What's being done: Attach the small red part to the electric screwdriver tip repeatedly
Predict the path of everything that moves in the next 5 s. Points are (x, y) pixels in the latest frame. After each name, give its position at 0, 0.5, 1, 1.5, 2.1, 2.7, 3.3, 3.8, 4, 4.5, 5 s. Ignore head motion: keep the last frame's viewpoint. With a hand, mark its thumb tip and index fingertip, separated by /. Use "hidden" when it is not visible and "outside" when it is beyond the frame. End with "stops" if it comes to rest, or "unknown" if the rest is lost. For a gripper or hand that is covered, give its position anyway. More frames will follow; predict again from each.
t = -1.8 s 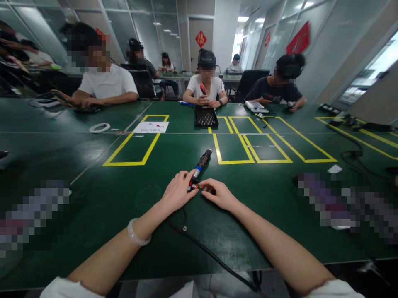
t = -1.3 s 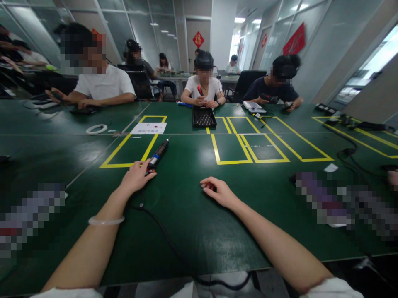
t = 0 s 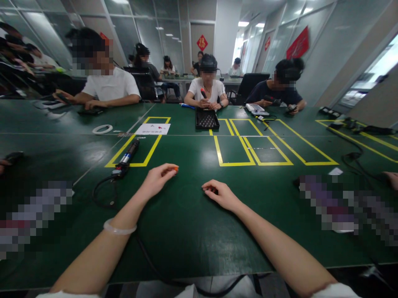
black and blue corded electric screwdriver: (126, 160) (126, 160) (126, 160) (126, 160) (126, 160) (150, 162) (173, 165) (199, 174) (200, 176) (201, 176) (199, 171)
small red part: (176, 169) (198, 193) (200, 192) (201, 192) (202, 191) (201, 191) (202, 191) (202, 190) (200, 191) (199, 191) hidden
left hand: (175, 172)/(177, 169) (199, 195)/(203, 185) (199, 194)/(203, 187) (200, 195)/(201, 192) (151, 168)/(145, 159) unknown

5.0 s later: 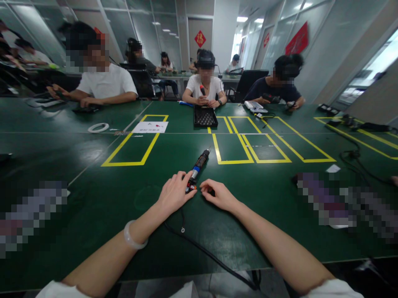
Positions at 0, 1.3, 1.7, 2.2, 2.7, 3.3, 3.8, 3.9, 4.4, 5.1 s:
black and blue corded electric screwdriver: (197, 170) (129, 157) (129, 158) (129, 158) (129, 158) (129, 158) (129, 158) (128, 158) (135, 159) (195, 174)
small red part: hidden (125, 166) (157, 171) (196, 193) (197, 192) (198, 191) stops
left hand: (195, 189)/(193, 172) (131, 168)/(125, 166) (157, 166)/(157, 166) (195, 194)/(200, 186) (198, 197)/(202, 188) (197, 194)/(198, 191) (138, 168)/(126, 158) (133, 170)/(119, 161) (141, 173)/(134, 164) (191, 194)/(193, 176)

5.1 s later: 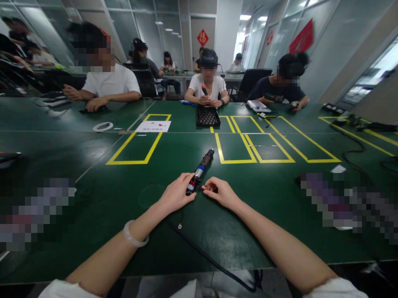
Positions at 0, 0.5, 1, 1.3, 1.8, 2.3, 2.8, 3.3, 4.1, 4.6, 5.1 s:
black and blue corded electric screwdriver: (199, 172) (205, 175) (207, 174) (208, 173) (169, 158) (146, 157) (124, 155) stops
small red part: (203, 188) (202, 190) (201, 189) (201, 189) hidden hidden hidden (190, 183) (203, 189) stops
left hand: (194, 193)/(196, 175) (198, 197)/(202, 179) (205, 192)/(203, 177) (202, 191)/(205, 175) (166, 172)/(165, 159) unknown

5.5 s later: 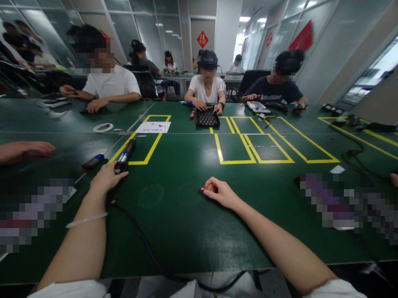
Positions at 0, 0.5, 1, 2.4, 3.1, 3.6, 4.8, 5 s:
black and blue corded electric screwdriver: (124, 157) (133, 158) (175, 163) (204, 173) (186, 163) (132, 155) (124, 157) (124, 157)
small red part: (202, 190) (201, 191) (201, 189) (201, 189) hidden hidden (188, 184) (199, 194)
left hand: (128, 171)/(118, 164) (140, 171)/(131, 162) (175, 180)/(172, 165) (204, 193)/(202, 176) (184, 178)/(181, 165) (135, 167)/(125, 160) (188, 183)/(193, 179) (198, 195)/(202, 187)

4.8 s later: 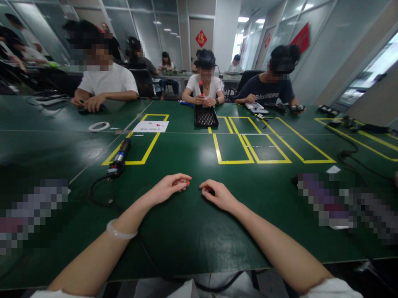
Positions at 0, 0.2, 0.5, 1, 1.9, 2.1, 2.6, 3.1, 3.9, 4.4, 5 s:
black and blue corded electric screwdriver: (120, 156) (120, 156) (120, 156) (120, 156) (120, 156) (120, 156) (122, 157) (123, 157) (188, 169) (199, 174) (200, 173)
small red part: (187, 184) (197, 194) (197, 192) (198, 191) stops
left hand: (187, 183)/(191, 179) (196, 195)/(201, 187) (197, 197)/(202, 186) (196, 196)/(200, 192) (196, 193)/(197, 193) (182, 178)/(185, 177) unknown

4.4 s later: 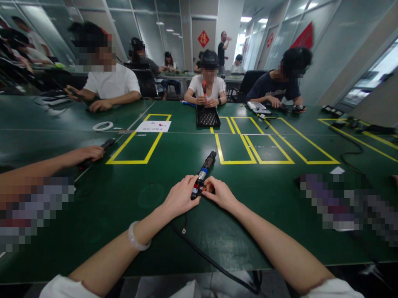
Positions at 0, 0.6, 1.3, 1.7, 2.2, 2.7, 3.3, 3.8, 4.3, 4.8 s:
black and blue corded electric screwdriver: (203, 174) (203, 173) (177, 159) (130, 156) (123, 155) stops
left hand: (198, 197)/(201, 178) (204, 193)/(202, 175) (177, 176)/(175, 161) (135, 166)/(126, 157) (128, 163)/(122, 163) (199, 191)/(204, 187) (201, 198)/(204, 187) (201, 194)/(202, 191) (199, 191)/(201, 190) (143, 165)/(137, 158)

